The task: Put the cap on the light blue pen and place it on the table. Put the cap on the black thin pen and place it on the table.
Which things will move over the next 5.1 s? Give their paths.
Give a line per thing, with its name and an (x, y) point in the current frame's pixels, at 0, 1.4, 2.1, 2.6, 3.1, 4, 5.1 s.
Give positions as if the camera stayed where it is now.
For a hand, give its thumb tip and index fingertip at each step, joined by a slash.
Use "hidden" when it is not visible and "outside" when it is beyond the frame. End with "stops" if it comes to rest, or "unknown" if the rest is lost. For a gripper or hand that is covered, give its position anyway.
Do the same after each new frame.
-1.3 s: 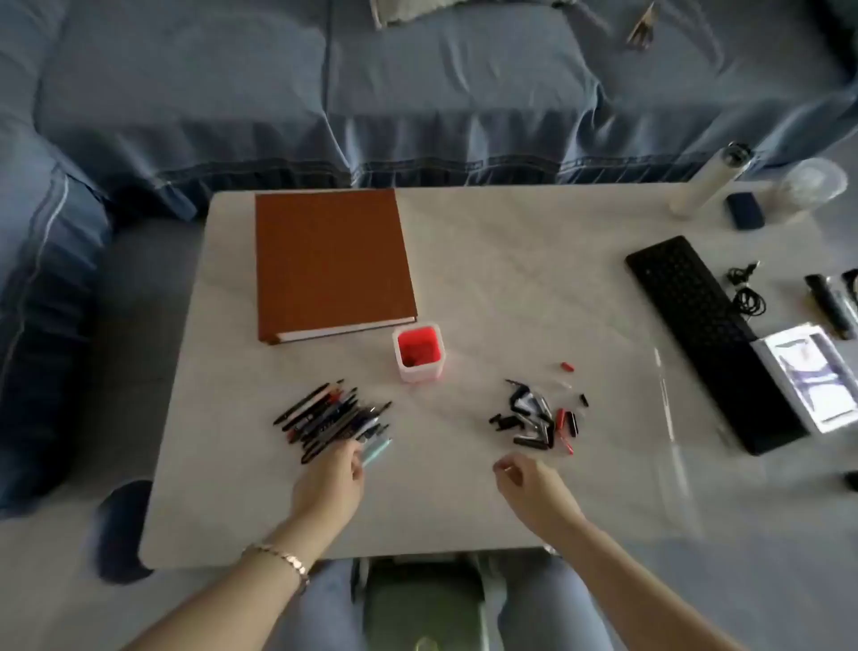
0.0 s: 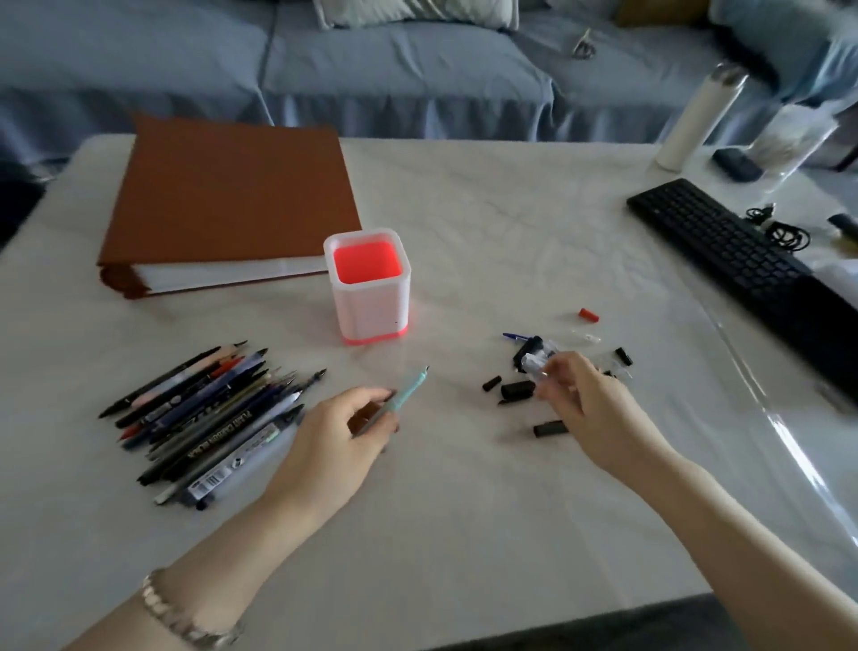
light blue pen: (394, 401) (393, 443) (439, 420) (431, 425) stops
thin clear pen with black tip: hidden hidden (279, 429) (286, 427) (296, 447) (374, 420) (382, 435)
translucent cap of the light blue pen: (547, 372) (443, 410) (432, 369) (420, 376) stops
thick black marker cap: (517, 391) (517, 391) (517, 391) (517, 391) (503, 393) (496, 389) (496, 389)
left hand: (394, 412)/(407, 407) (391, 452)/(399, 449) (274, 480)/(281, 458) (260, 480)/(276, 445) (296, 466)/(297, 459) (401, 408)/(406, 404) (413, 428)/(416, 422)
right hand: (535, 381)/(536, 380) (423, 396)/(409, 420) (424, 387)/(421, 344) (555, 388)/(553, 364) (531, 394)/(535, 394) (503, 353)/(486, 353) (455, 398)/(438, 400)

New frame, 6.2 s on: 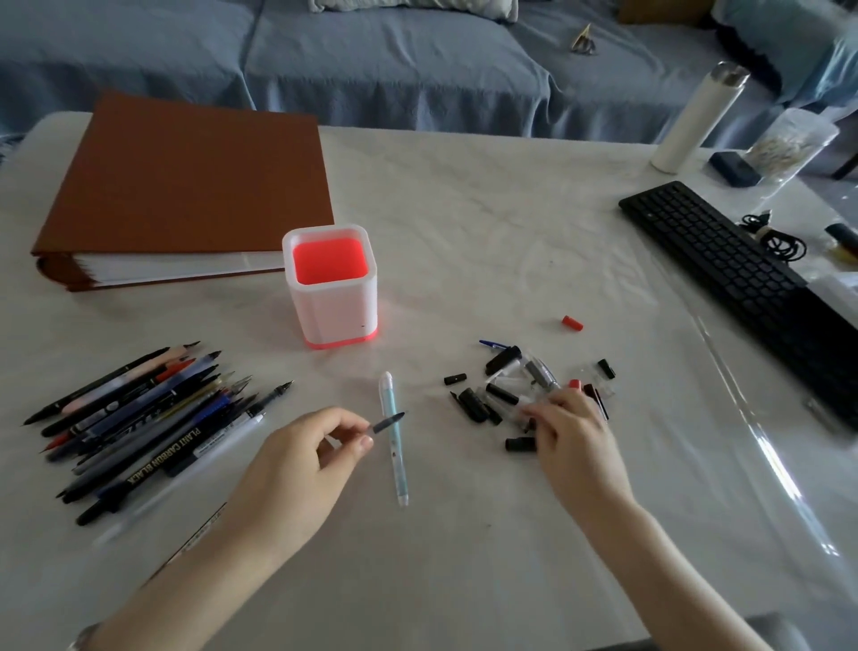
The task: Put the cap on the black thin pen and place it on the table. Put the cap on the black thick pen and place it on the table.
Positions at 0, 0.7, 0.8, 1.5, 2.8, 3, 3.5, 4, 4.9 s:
thin clear pen with black tip: (338, 443) (333, 446) (328, 448) (315, 455) (340, 453) (343, 459) (370, 431) (348, 455) (348, 455)
thick black marker: (198, 534) (198, 534) (198, 534) (198, 534) (198, 534) (198, 534) (221, 509) (210, 474) (228, 473)
small clear cap: hidden (534, 372) (534, 375) (409, 404) (397, 432) (390, 443) (420, 376) (336, 389) (336, 389)
thick black marker cap: (471, 405) (471, 405) (471, 405) hidden hidden hidden hidden (442, 409) (385, 419)
left hand: (368, 433)/(371, 443) (358, 435)/(363, 442) (357, 434)/(360, 441) (348, 437)/(353, 433) (368, 448)/(374, 439) (365, 448)/(363, 452) (285, 491)/(258, 467) (267, 443)/(260, 419) (319, 464)/(321, 447)
right hand: (544, 425)/(525, 413) (534, 367)/(533, 375) (534, 370)/(538, 380) (426, 393)/(403, 397) (413, 420)/(395, 427) (406, 429)/(388, 440) (412, 373)/(403, 368) (444, 382)/(443, 368) (426, 392)/(405, 397)

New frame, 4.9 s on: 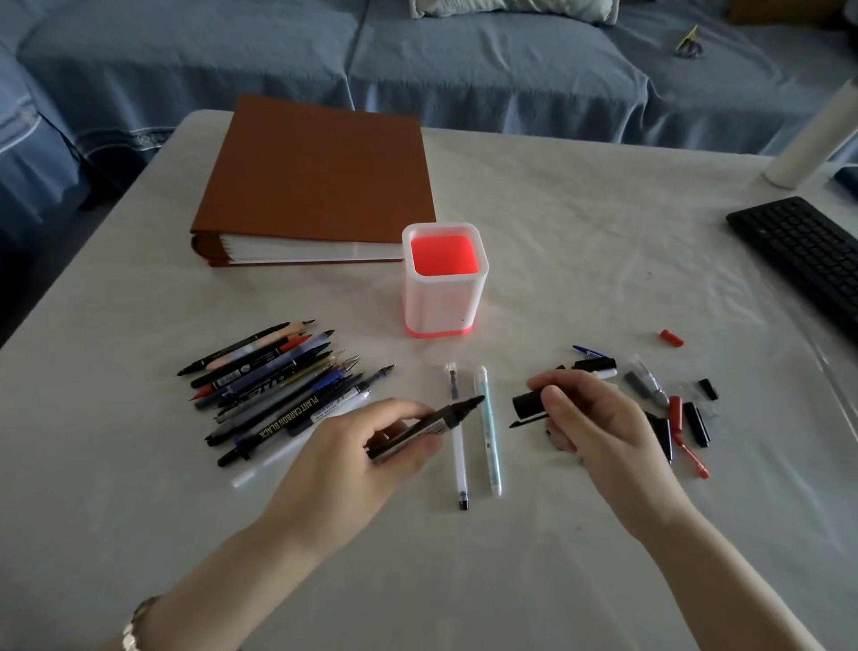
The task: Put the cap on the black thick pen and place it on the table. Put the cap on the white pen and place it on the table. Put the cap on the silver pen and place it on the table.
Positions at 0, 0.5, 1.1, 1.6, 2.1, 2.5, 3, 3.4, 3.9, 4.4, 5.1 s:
thick black marker: (413, 431) (446, 455) (458, 432) (423, 430) (406, 431) stops
white pen: (298, 442) (298, 442) (298, 442) (308, 441) (355, 429) (394, 409) (423, 410) (432, 421) (451, 437) (477, 423) (464, 414)
silver and black pen: (339, 401) (339, 401) (339, 401) (339, 401) (339, 401) (339, 401) (339, 401) (339, 401) (339, 401) (339, 401) (364, 409)
thick black marker cap: (532, 404) (502, 440) (516, 417) (460, 367) (416, 382) stops
white translucent cap: hidden hidden hidden hidden hidden (594, 378) (548, 379) (525, 391) (504, 408) (526, 394) (458, 359)
left hand: (446, 441)/(450, 425) (470, 478)/(462, 450) (479, 445)/(468, 440) (295, 480)/(298, 459) (348, 447)/(357, 418) (397, 408)/(399, 412) (422, 417)/(423, 417) (427, 434)/(431, 433) (443, 448)/(452, 448) (472, 435)/(474, 435) (353, 438)/(357, 410)
right hand: (542, 387)/(526, 389) (503, 415)/(492, 435) (481, 394)/(497, 422) (434, 364)/(448, 364) (572, 375)/(559, 363) (602, 371)/(589, 362) (540, 373)/(540, 368) (535, 370)/(518, 358) (503, 397)/(490, 385) (504, 400)/(506, 367) (486, 409)/(478, 393)

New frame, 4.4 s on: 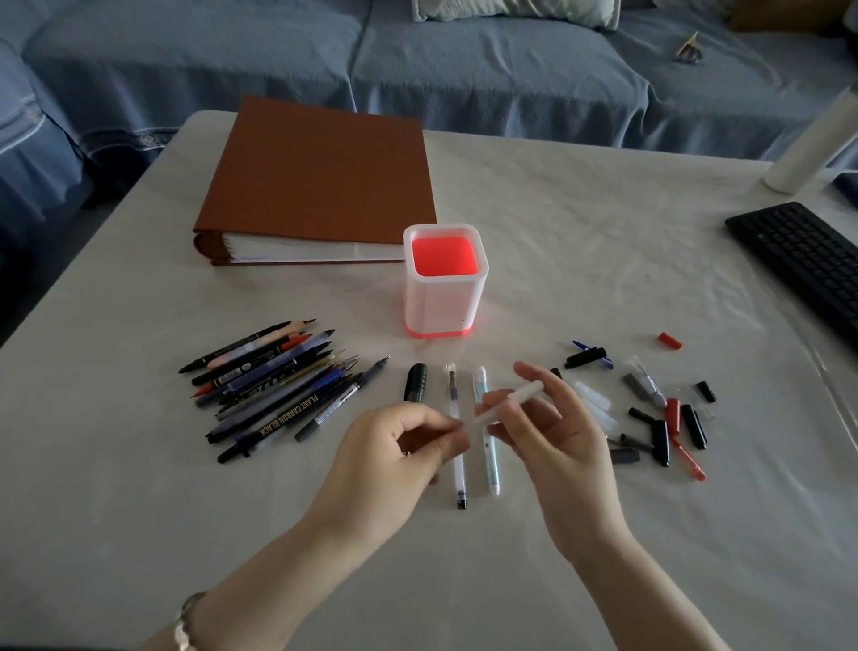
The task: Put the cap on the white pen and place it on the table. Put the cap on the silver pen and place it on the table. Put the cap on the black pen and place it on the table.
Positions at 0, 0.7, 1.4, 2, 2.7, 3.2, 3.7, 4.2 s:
silver and black pen: (341, 401) (363, 407) (404, 412) (417, 421) (443, 435) (446, 442) (464, 424) (436, 423)
slim dark gray pen: hidden hidden (310, 423) (310, 423) (310, 423) (310, 423) (319, 413) (370, 414)
white translucent cap: (524, 393) (458, 359) stops
long dark cap: (623, 456) (623, 456) (607, 460) (530, 386) (502, 416) (496, 424) (473, 364) (435, 377)
left hand: (470, 433)/(472, 434) (352, 437)/(357, 409) (403, 409)/(409, 422) (413, 431)/(426, 420) (436, 449)/(451, 435) (429, 443)/(444, 462) (311, 460)/(318, 439) (373, 423)/(370, 411)
right hand: (502, 399)/(505, 367) (485, 409)/(477, 393) (599, 482)/(590, 465) (544, 363)/(524, 383) (514, 385)/(494, 410) (482, 415)/(490, 425) (455, 365)/(458, 375) (531, 425)/(522, 414)

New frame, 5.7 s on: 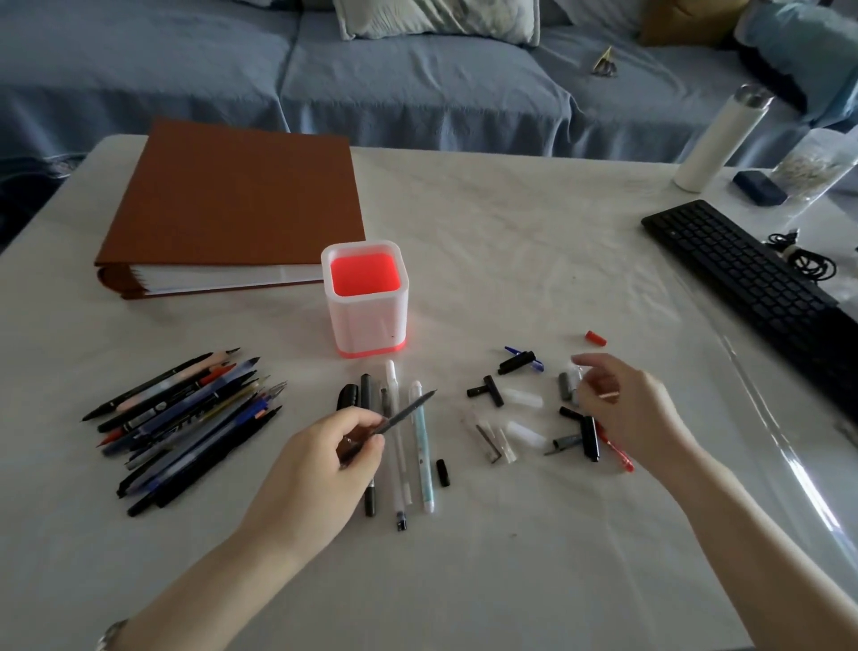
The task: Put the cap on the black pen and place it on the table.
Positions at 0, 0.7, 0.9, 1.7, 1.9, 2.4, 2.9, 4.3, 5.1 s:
slim dark gray pen: (375, 432) (341, 462) (340, 461) (334, 462) (339, 464) (352, 474) (394, 489) (373, 464) (344, 484)
smoky clear cap: (489, 442) (489, 442) (489, 442) (508, 436) (517, 450) (437, 431) (449, 472) (506, 462) (506, 462)
clear pen cap: hidden hidden hidden hidden hidden hidden hidden (475, 417) (407, 445)
left hand: (381, 433)/(394, 430) (347, 464)/(363, 461) (347, 463)/(360, 462) (342, 463)/(354, 458) (345, 463)/(358, 460) (359, 481)/(375, 471) (407, 489)/(421, 501) (378, 470)/(394, 459) (348, 482)/(363, 495)
right hand: (580, 386)/(561, 364) (482, 426)/(466, 405) (534, 418)/(522, 396) (491, 424)/(494, 425) (498, 397)/(496, 399) (447, 425)/(439, 419) (427, 482)/(416, 470) (486, 406)/(463, 415) (409, 435)/(380, 446)

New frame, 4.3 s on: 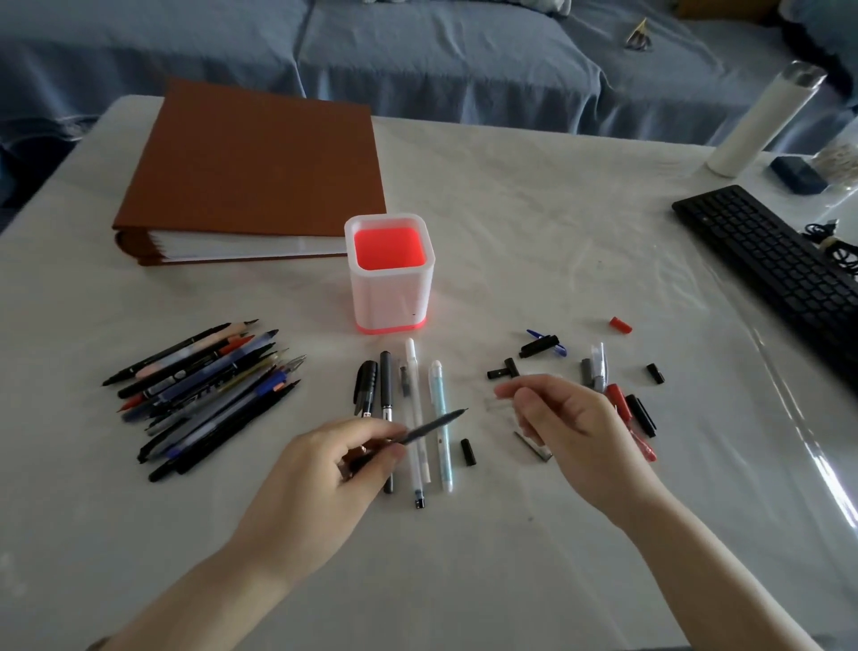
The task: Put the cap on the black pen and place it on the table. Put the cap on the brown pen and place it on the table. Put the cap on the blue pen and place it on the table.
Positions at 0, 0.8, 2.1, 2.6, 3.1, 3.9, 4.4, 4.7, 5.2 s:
slim dark gray pen: (399, 442) (373, 459) (418, 436) stops
black pen with gold lettering: (237, 427) (237, 427) (301, 414) (355, 418) (377, 441) (397, 453) (415, 416) (391, 417) (391, 417)
blue grip pen: (229, 415) (229, 415) (229, 415) (229, 415) (229, 415) (229, 415) (238, 413) (275, 435) (310, 383)
clear pen cap: (504, 399) (436, 424) (420, 368) (420, 368) (420, 368) (420, 368) (420, 368) (420, 368) hidden
slim black cap: (512, 368) hidden (514, 369) (484, 378) (471, 398) (444, 427) (441, 363) (416, 372) (416, 372)
left hand: (403, 448)/(420, 438) (373, 458)/(391, 472) (296, 443)/(289, 423) (375, 420)/(374, 408) (392, 452)/(402, 428) (382, 464)/(396, 462) (218, 462)/(227, 428) (253, 450)/(252, 456) (314, 401)/(315, 399)
right hand: (514, 388)/(491, 396) (436, 414)/(410, 423) (518, 365)/(523, 358) (493, 373)/(477, 370) (481, 386)/(462, 393) (412, 426)/(411, 439) (425, 356)/(427, 391) (428, 368)/(442, 355) (549, 397)/(550, 412)

